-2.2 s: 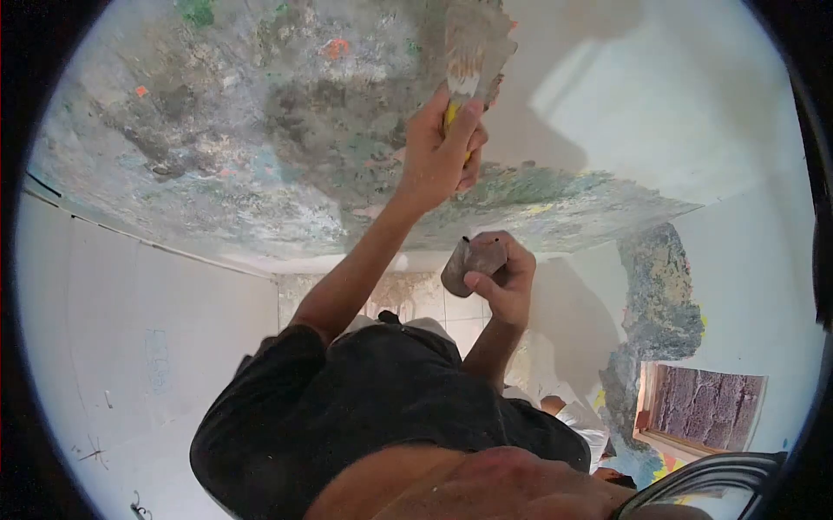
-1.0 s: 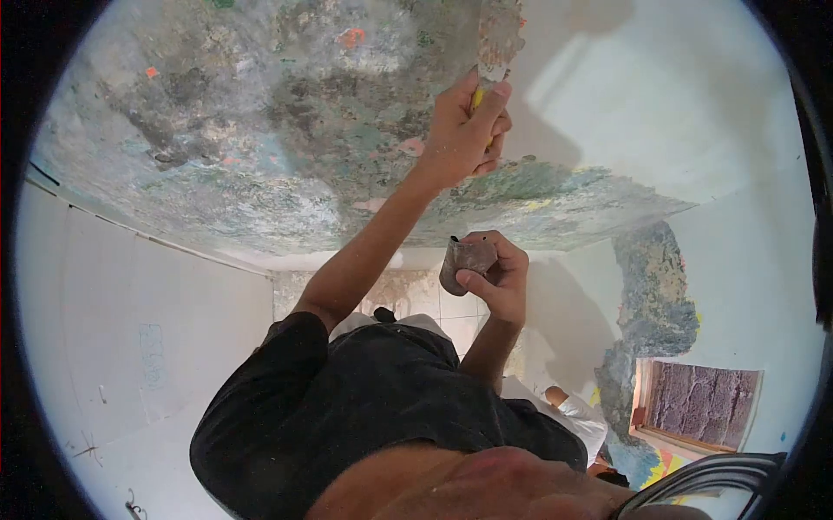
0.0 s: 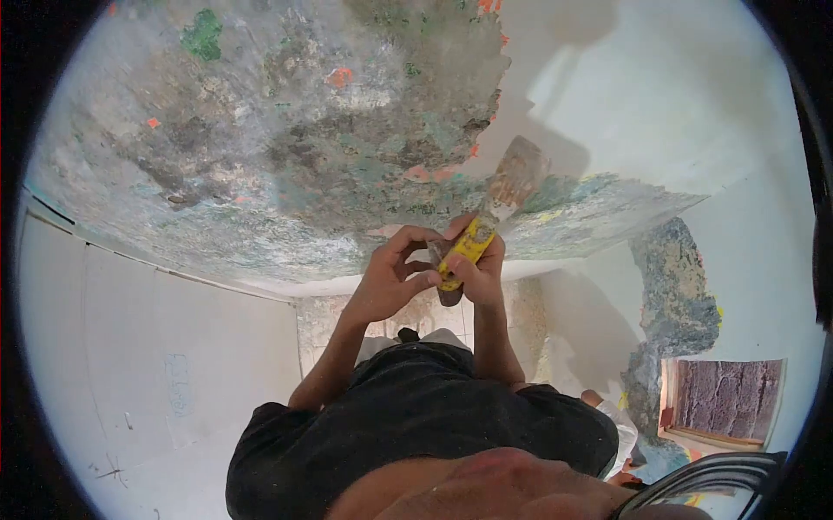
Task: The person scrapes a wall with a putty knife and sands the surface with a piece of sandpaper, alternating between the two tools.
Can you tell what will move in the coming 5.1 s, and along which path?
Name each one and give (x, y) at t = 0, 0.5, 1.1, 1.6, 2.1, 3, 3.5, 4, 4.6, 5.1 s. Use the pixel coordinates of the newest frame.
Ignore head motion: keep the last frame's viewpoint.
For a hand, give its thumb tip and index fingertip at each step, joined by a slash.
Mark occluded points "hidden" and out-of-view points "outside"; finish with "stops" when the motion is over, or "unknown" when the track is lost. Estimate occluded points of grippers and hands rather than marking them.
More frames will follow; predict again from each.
yellow-handled putty knife: (492, 213) (459, 204) (510, 90) (511, 94) (505, 89) (505, 91) (513, 81) (515, 90) (517, 88) (516, 82)
folded brown sandpaper: (446, 276) (422, 283) (393, 292) (362, 279) (352, 272) (344, 263) (345, 267) (341, 271) (338, 281) (341, 287)
left hand: (440, 279)/(436, 241) (418, 276)/(413, 274) (379, 281)/(374, 276) (354, 263)/(350, 253) (356, 260)/(347, 243) (353, 256)/(345, 241) (354, 257)/(347, 242) (349, 263)/(343, 247) (348, 273)/(341, 257) (349, 276)/(342, 261)
right hand: (451, 255)/(454, 234) (435, 246)/(431, 227) (497, 115)/(478, 100) (501, 117)/(482, 104) (496, 102)/(478, 107) (503, 103)/(484, 108) (508, 94)/(487, 97) (515, 100)/(493, 103) (512, 98)/(493, 105) (510, 88)/(493, 100)

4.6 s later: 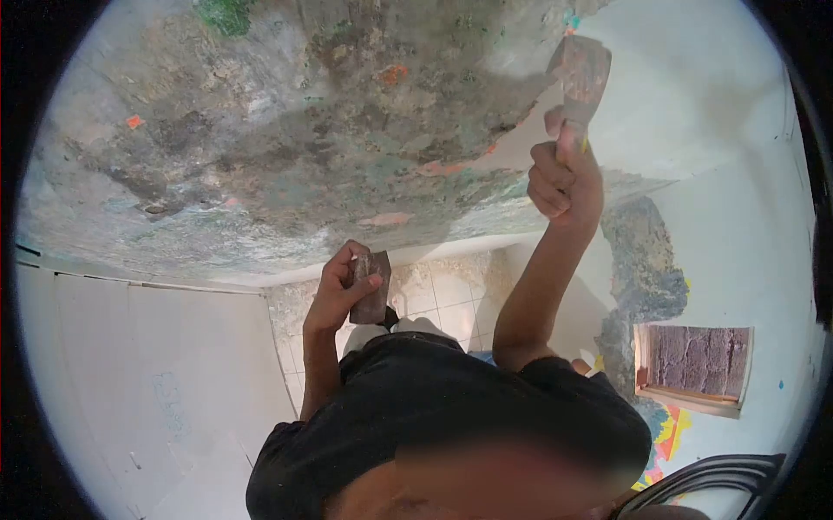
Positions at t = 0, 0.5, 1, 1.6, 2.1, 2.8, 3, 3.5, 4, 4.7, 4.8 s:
yellow-handled putty knife: (578, 120) (580, 116) (589, 91) (574, 106) (578, 109) (580, 104) (576, 109) (578, 110) (558, 63) (569, 54) (560, 77)
folded brown sandpaper: (370, 287) (373, 293) (377, 299) (373, 296) (372, 288) (376, 281) (379, 283) (375, 292) (357, 296) (355, 285) (352, 289)
left hand: (380, 278)/(368, 262) (383, 282)/(370, 266) (386, 293)/(374, 275) (382, 288)/(370, 269) (381, 278)/(369, 262) (386, 272)/(374, 255) (389, 274)/(378, 257) (385, 282)/(374, 262) (365, 287)/(353, 271) (361, 276)/(352, 259) (359, 278)/(349, 262)
right hand: (574, 129)/(552, 129) (576, 122)/(554, 126) (580, 106)/(561, 110) (569, 108)/(548, 113) (575, 109)/(556, 117) (576, 107)/(556, 114) (578, 112)/(559, 119) (581, 109)/(562, 112) (552, 80)/(529, 92) (568, 71)/(547, 80) (562, 77)/(542, 86)

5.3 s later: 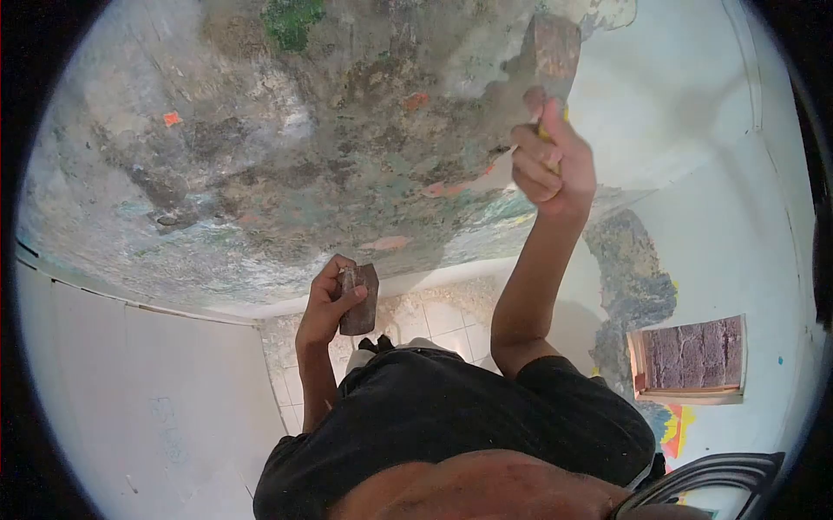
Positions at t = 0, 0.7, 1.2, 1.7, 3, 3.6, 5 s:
yellow-handled putty knife: (556, 96) (602, 70) (622, 57) (621, 51) (617, 71) (576, 20) (586, 6)
folded brown sandpaper: (358, 299) (357, 295) (381, 279) (402, 283) (391, 319) (368, 314) (382, 304)
left hand: (366, 288)/(355, 274) (364, 283)/(352, 272) (393, 267)/(382, 255) (414, 272)/(405, 256) (399, 308)/(388, 293) (376, 303)/(364, 288) (391, 294)/(379, 278)
right hand: (559, 97)/(541, 100) (614, 68)/(579, 53) (629, 57)/(605, 34) (627, 40)/(617, 39) (619, 55)/(593, 36) (551, 27)/outside (587, 24)/outside

